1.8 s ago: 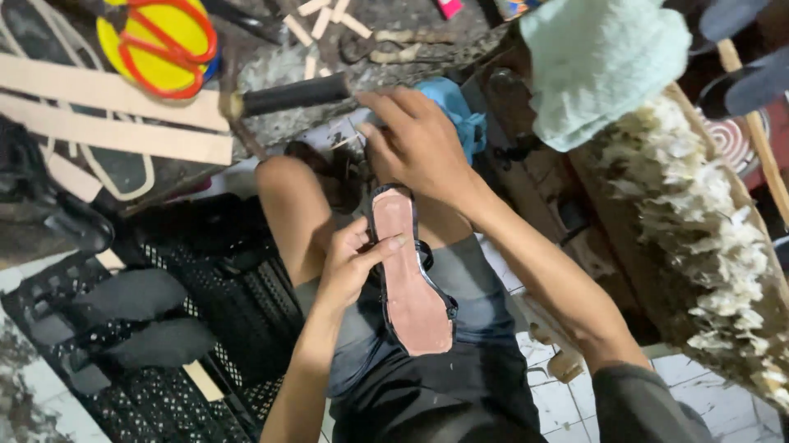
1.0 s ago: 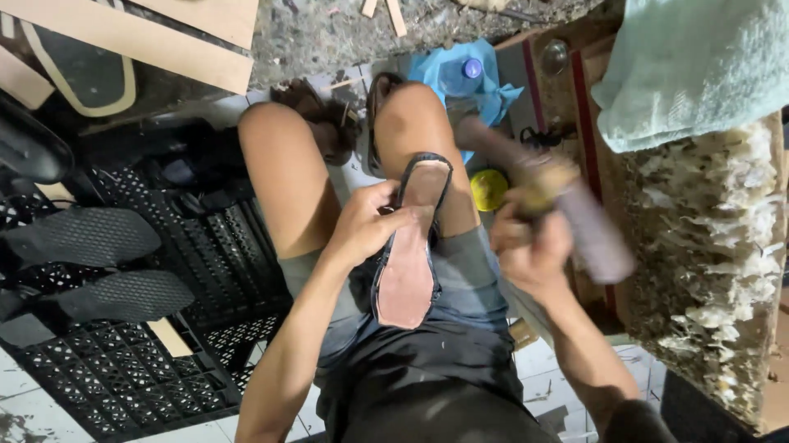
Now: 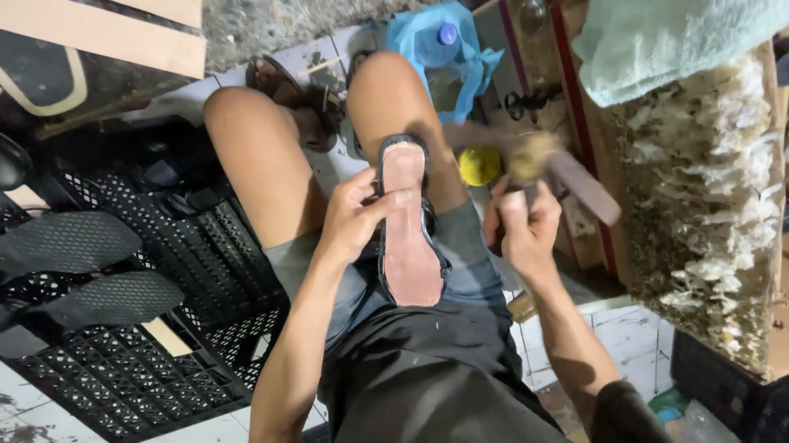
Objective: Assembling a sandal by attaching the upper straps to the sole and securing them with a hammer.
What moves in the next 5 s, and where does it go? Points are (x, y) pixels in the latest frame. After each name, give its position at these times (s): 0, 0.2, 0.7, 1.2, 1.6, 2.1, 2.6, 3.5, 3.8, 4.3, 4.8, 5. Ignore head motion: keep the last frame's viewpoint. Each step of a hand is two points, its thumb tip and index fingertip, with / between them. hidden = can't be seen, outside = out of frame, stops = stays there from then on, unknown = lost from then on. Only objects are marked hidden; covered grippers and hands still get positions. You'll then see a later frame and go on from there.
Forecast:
black strappy sandal with pink underside: (406, 224) (408, 234) (380, 231) (366, 225) (370, 217) (373, 218) (374, 219) (367, 227) (335, 234) (312, 217) (317, 220) (323, 221)
hammer with black grip: (526, 178) (482, 200) (524, 205) (557, 204) (517, 204) (511, 218) (522, 238) (505, 246) (402, 177) (242, 33) (264, 42) (264, 42)
small beige strip: hidden hidden hidden hidden hidden hidden hidden hidden hidden hidden outside (350, 23)
left hand: (405, 196)/(397, 186) (401, 202)/(393, 195) (350, 210)/(325, 184) (324, 225)/(302, 215) (329, 227)/(312, 220) (335, 229)/(319, 223) (332, 231)/(316, 223) (342, 229)/(318, 217) (308, 224)/(293, 214) (282, 226)/(270, 207) (294, 225)/(278, 209) (297, 224)/(280, 206)
right hand: (502, 184)/(488, 219) (456, 211)/(470, 182) (507, 229)/(505, 228) (562, 221)/(515, 234) (513, 218)/(498, 234) (503, 235)/(488, 250) (521, 251)/(489, 256) (489, 253)/(471, 281) (417, 183)/(408, 164) (303, 4)/outside outside (356, 45)/(355, 65)

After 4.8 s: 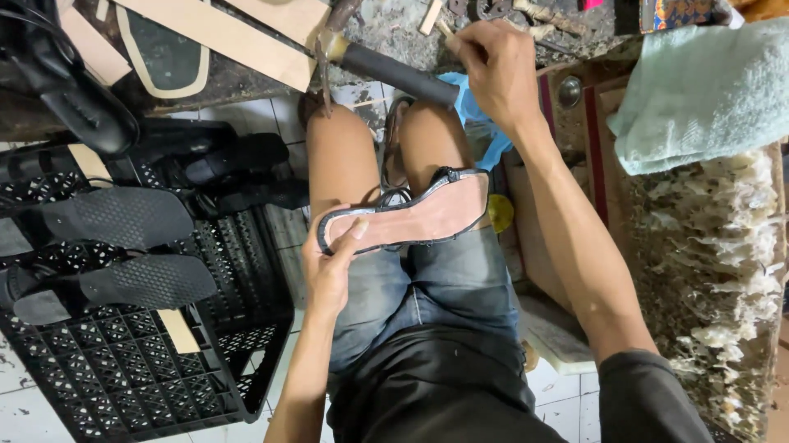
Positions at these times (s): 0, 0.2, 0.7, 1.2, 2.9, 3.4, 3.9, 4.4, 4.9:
black strappy sandal with pink underside: (407, 219) (412, 219) (416, 237) (420, 233) (417, 220) (448, 211) stops
small beige strip: (446, 31) (468, 65) (419, 228) (401, 246) (386, 223) hidden hidden hidden hidden
small beige strip: hidden hidden hidden hidden hidden (423, 194) (452, 250) (451, 247) (453, 235)
left hand: (363, 227)/(348, 211) (367, 226)/(352, 208) (387, 259)/(375, 217) (385, 261)/(387, 227) (368, 219)/(367, 207) (413, 194)/(411, 177) (455, 249)/(458, 242) (454, 245)/(458, 240) (466, 254)/(456, 231)
right hand: (452, 38)/(455, 47) (469, 82)/(463, 97) (431, 237)/(429, 222) (413, 251)/(407, 240) (429, 14)/(425, 11) (423, 208)/(435, 196) (458, 245)/(449, 241) (455, 244)/(452, 244) (460, 227)/(453, 234)

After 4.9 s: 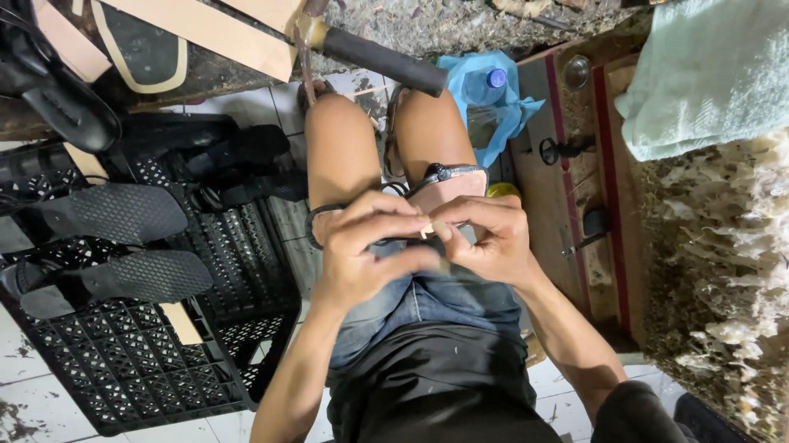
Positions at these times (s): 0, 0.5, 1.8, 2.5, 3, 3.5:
black strappy sandal with pink underside: (417, 197) (417, 197) (403, 230) (402, 225) (408, 221) (406, 264)
small beige strip: hidden (384, 212) (379, 238) (379, 238) (385, 232) hidden
small beige strip: (427, 229) (465, 121) (388, 258) (382, 254) (387, 248) (414, 264)
left hand: (439, 250)/(427, 225) (404, 99)/(402, 97) (362, 240)/(342, 217) (368, 250)/(340, 223) (377, 249)/(346, 219) (398, 272)/(377, 236)
right hand: (437, 221)/(429, 228) (476, 131)/(473, 134) (399, 258)/(400, 253) (401, 246)/(400, 235) (399, 243)/(415, 229) (420, 264)/(415, 237)

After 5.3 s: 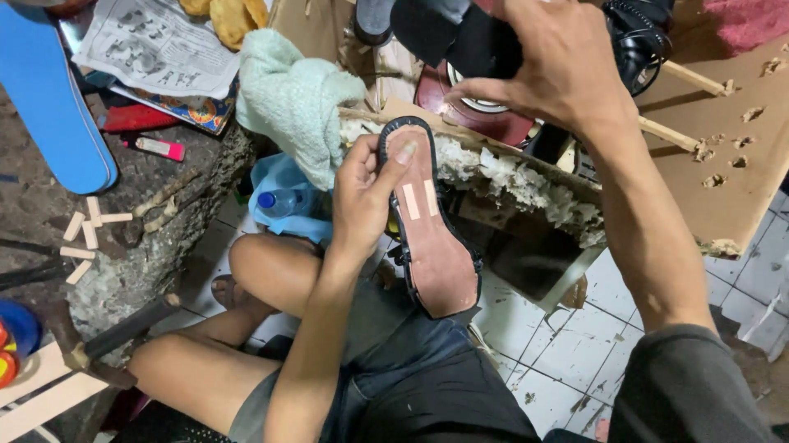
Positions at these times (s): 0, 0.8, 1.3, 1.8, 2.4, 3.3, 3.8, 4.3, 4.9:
black strappy sandal with pink underside: (425, 221) (253, 403) outside outside outside outside outside (262, 420) (272, 417)
black heeled outsole: (462, 34) outside outside outside outside outside outside outside outside
left hand: (406, 151)/(401, 158) (239, 395)/(216, 370) outside/(206, 418) outside/(213, 433) outside/(221, 430) outside outside outside outside/(290, 441)
right hand: (450, 105)/(503, 26) (323, 410)/(304, 377) (319, 426)/(287, 380) (317, 437)/(282, 390) (317, 438)/(284, 390) outside/(266, 410) outside (294, 426)/(278, 415) (297, 433)/(291, 424)

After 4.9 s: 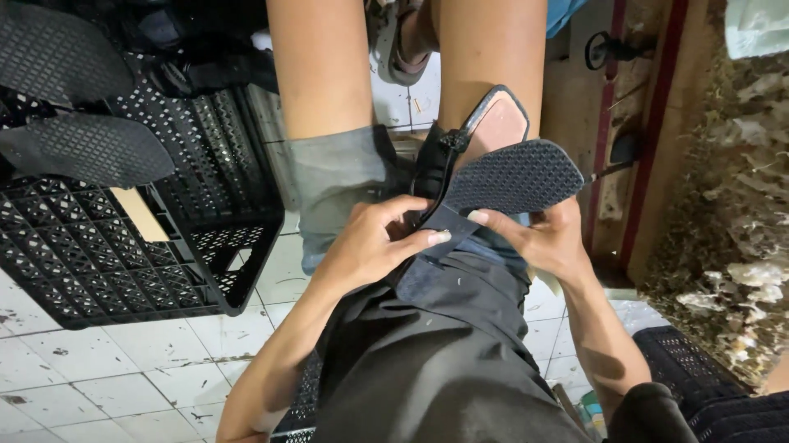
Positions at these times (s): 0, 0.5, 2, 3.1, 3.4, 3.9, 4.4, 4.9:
black strappy sandal with pink underside: (456, 166) (454, 163) (464, 156) (410, 198) (403, 212) (399, 228) (406, 227) (408, 229)
black heeled outsole: (478, 201) (479, 203) (476, 191) (410, 241) (405, 238) (402, 238) (409, 234) (409, 237)
left hand: (441, 237)/(434, 204) (442, 233)/(435, 214) (472, 197)/(442, 205) (361, 230)/(354, 219) (357, 229)/(352, 215) (362, 227)/(360, 213) (373, 209)/(368, 200) (379, 191)/(388, 159)
right hand: (472, 210)/(493, 199) (464, 204)/(485, 200) (515, 166)/(527, 155) (450, 214)/(464, 194) (445, 210)/(456, 193) (442, 200)/(454, 186) (434, 183)/(444, 174) (420, 171)/(427, 159)

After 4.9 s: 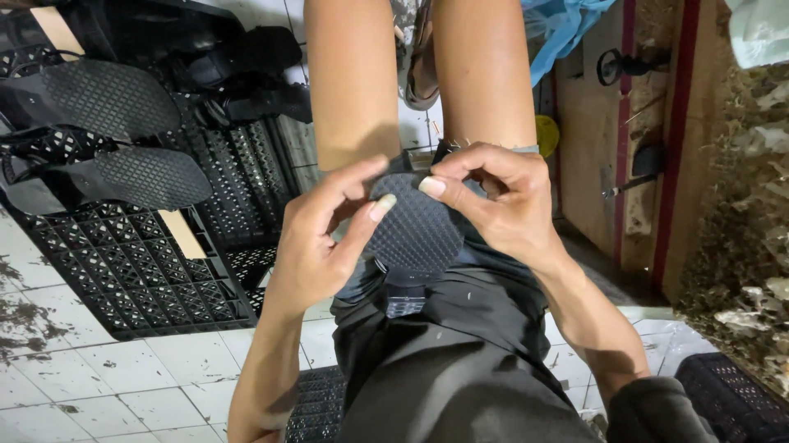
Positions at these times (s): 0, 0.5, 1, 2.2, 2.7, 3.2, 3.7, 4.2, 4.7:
black strappy sandal with pink underside: (411, 234) (405, 226) (396, 229) (390, 218) (397, 210) (394, 196) (393, 199) (400, 149) (430, 143)
black heeled outsole: (412, 241) (405, 228) (397, 230) (374, 208) (385, 200) (376, 183) (376, 185) (392, 165) (428, 162)
left hand: (382, 199)/(390, 170) (378, 192)/(377, 187) (365, 195)/(356, 218) (365, 243)/(365, 238) (377, 232)/(373, 230) (375, 219)/(375, 218) (379, 211)/(370, 194) (405, 194)/(378, 177) (424, 164)/(395, 150)
right hand: (422, 180)/(428, 170) (417, 190)/(423, 147) (416, 185)/(417, 148) (413, 229)/(437, 206) (461, 189)/(444, 181) (410, 233)/(451, 202) (425, 210)/(446, 207) (447, 161)/(449, 159) (461, 168)/(482, 150)

